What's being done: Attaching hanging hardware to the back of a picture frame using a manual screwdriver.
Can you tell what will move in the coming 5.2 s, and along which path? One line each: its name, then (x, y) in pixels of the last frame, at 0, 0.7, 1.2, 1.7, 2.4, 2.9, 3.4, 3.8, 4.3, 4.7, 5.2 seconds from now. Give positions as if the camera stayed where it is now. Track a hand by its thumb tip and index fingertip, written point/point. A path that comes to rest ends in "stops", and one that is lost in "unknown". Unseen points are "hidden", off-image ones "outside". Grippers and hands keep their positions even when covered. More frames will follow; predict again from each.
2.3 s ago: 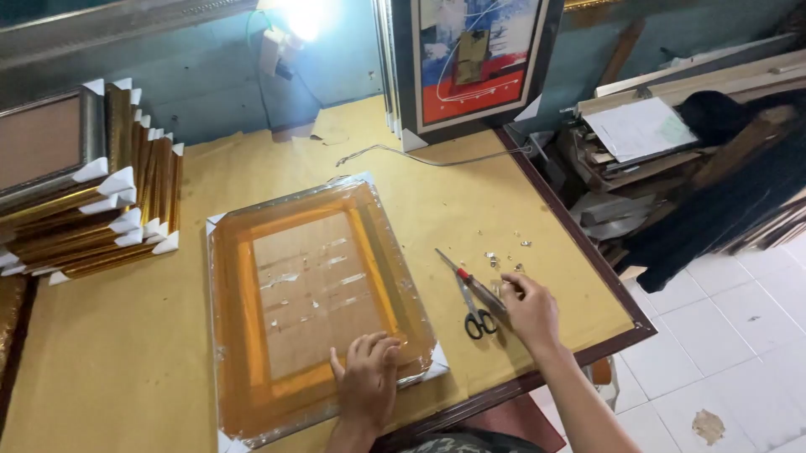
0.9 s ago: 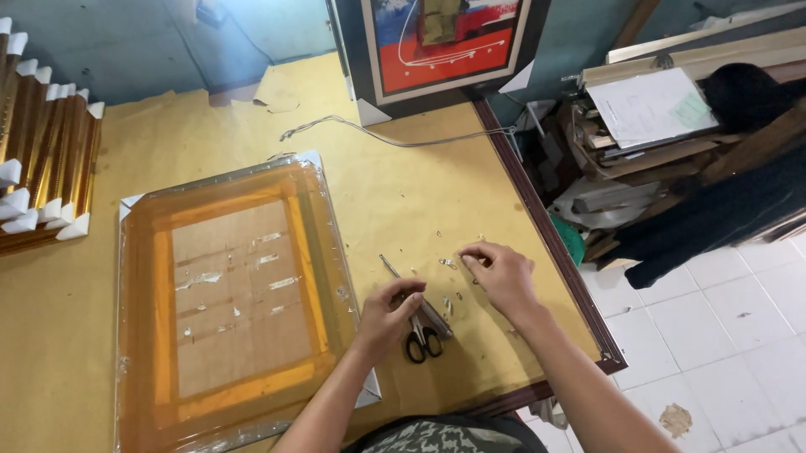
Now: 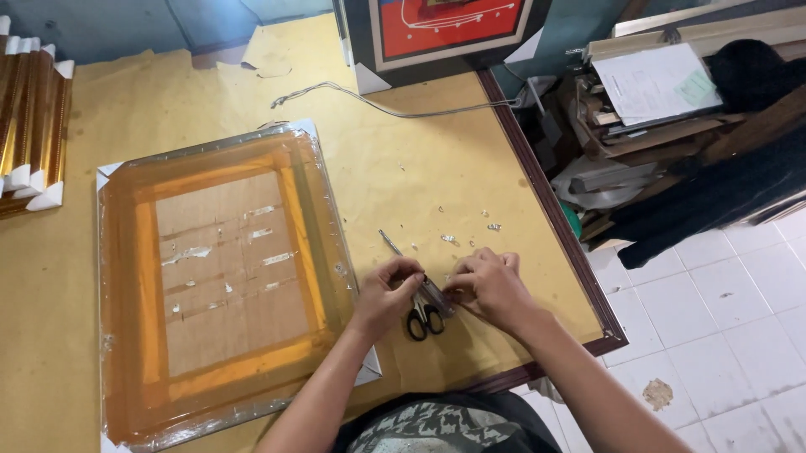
small metal ring hanger: (421, 276) (410, 262) (409, 261) (408, 259) (411, 260) (413, 263) stops
left hand: (425, 279)/(427, 270) (412, 264)/(410, 256) (409, 262)/(408, 255) (408, 260)/(408, 253) (411, 261)/(410, 252) (416, 264)/(415, 255) (416, 264)/(415, 255) (415, 265)/(414, 256) (417, 269)/(413, 259) (417, 265)/(410, 251) (416, 264)/(416, 259)
right hand: (451, 295)/(449, 293) (436, 267)/(446, 266) (439, 261)/(449, 262) (420, 253)/(417, 263) (421, 254)/(421, 262) (478, 251)/(469, 234) (484, 250)/(484, 244) (477, 244)/(474, 233) (427, 269)/(424, 242) (417, 266)/(414, 244) (421, 270)/(417, 249)

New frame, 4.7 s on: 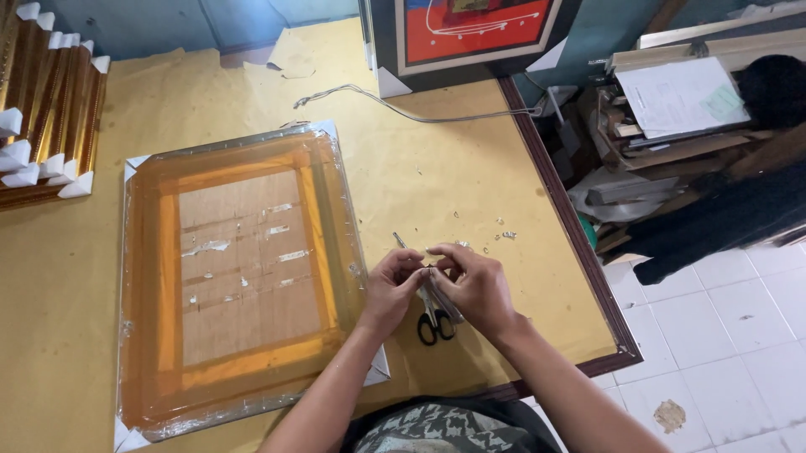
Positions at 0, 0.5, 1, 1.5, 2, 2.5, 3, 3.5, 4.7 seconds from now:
left hand: (432, 270)/(426, 256) (432, 269)/(432, 264) (431, 269)/(429, 262) (431, 268)/(430, 268) (429, 279)/(426, 276) (423, 268)/(422, 268) stops
right hand: (432, 271)/(430, 249) (436, 275)/(433, 254) (434, 271)/(429, 261) (437, 271)/(432, 269) (431, 277)/(443, 283) (462, 253)/(461, 247) (489, 254)/(491, 251) (483, 251)/(484, 258) (434, 262)/(430, 254)

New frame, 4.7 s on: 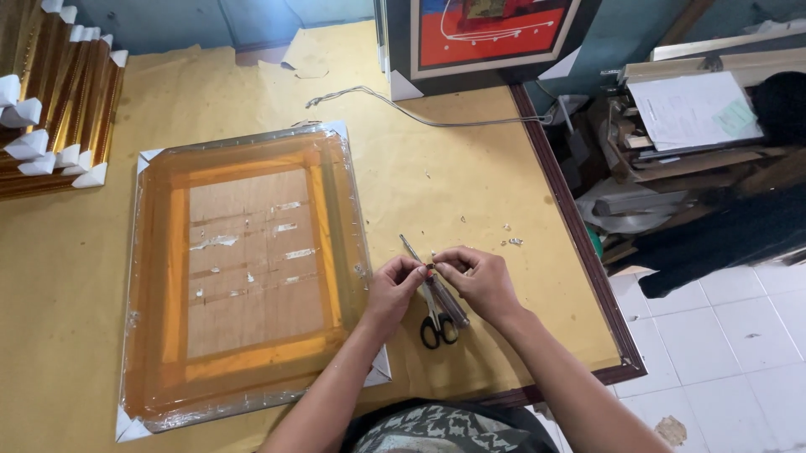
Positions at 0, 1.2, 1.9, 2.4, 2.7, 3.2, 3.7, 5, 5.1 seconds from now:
screwdriver with red collar and translucent handle: (436, 283) (436, 283) (436, 283) (432, 274) (435, 261) (441, 267) stops
small metal ring hanger: (429, 266) (427, 265) (425, 261) (410, 260) (411, 260) (421, 265) stops
left hand: (427, 266)/(426, 266) (428, 267)/(427, 267) (422, 264)/(421, 264) (408, 264)/(405, 267) (409, 265)/(407, 267) (417, 267)/(415, 270) (420, 268)/(419, 272) (425, 269)/(423, 272) (429, 269)/(424, 270)
right hand: (440, 264)/(435, 256) (443, 266)/(437, 257) (440, 268)/(437, 252) (428, 293)/(436, 294) (428, 296)/(438, 291) (433, 262)/(435, 263) (434, 268)/(423, 258) (432, 270)/(431, 258) (437, 271)/(435, 261)

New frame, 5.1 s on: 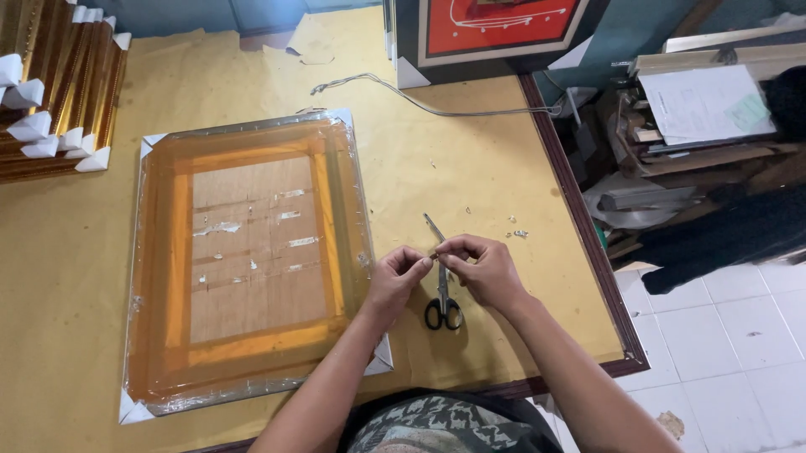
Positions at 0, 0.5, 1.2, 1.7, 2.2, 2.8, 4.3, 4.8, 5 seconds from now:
screwdriver with red collar and translucent handle: (450, 254) (450, 254) (450, 254) (450, 254) (430, 271) (434, 276) (418, 254) (420, 258) (425, 270)
tiny metal screw: hidden hidden hidden hidden (434, 259) (452, 263) hidden hidden (438, 277)
left hand: (433, 260)/(428, 261) (438, 262)/(431, 259) (430, 259)/(428, 257) (430, 260)/(429, 256) (433, 262)/(432, 258) (441, 267)/(435, 260) (418, 252)/(414, 252) (418, 255)/(414, 255) (428, 257)/(423, 255)
right hand: (441, 261)/(439, 251) (445, 264)/(442, 254) (508, 238)/(504, 233) (471, 248)/(473, 244) (430, 256)/(432, 250) (457, 266)/(453, 239) (434, 287)/(436, 284) (441, 271)/(446, 270) (443, 278)/(448, 279)

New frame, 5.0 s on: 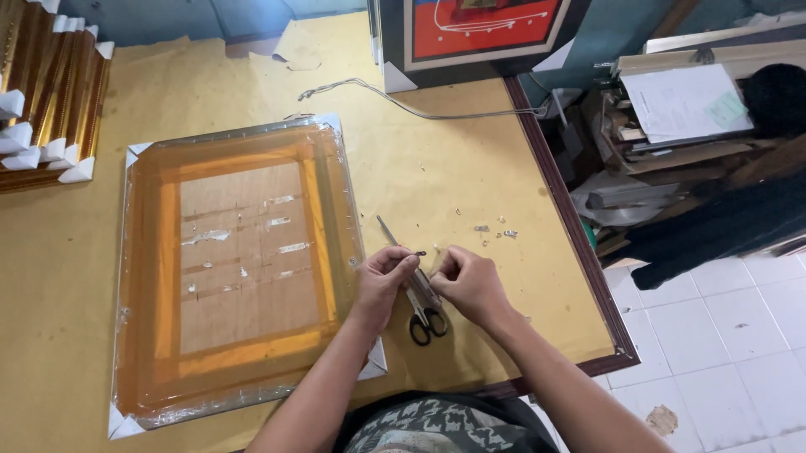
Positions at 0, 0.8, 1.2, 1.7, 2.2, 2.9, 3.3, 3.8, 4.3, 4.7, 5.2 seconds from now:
tiny metal screw: (431, 278) (430, 258) stops
right hand: (435, 279)/(441, 279) (431, 264)/(431, 248) (436, 265)/(429, 253) (428, 264)/(425, 252) (429, 268)/(427, 257) (436, 268)/(428, 265) (431, 271)/(430, 258) stops

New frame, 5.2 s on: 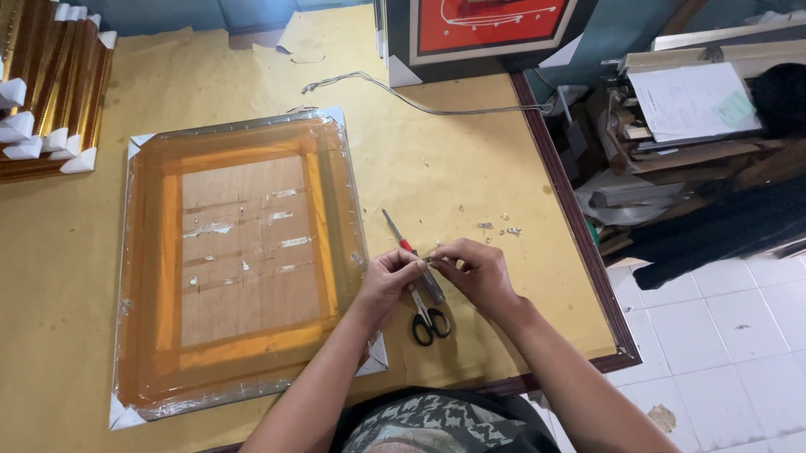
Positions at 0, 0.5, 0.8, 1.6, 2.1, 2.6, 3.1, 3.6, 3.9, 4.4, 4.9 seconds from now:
tiny metal screw: hidden hidden hidden hidden hidden (498, 239) (440, 251) (432, 256) stops
right hand: (432, 264)/(429, 254) (431, 261)/(426, 257) (429, 265)/(426, 262) (504, 228)/(505, 225) (499, 228)/(498, 223) (499, 230)/(505, 233) (440, 252)/(435, 237) (436, 263)/(432, 247) stops

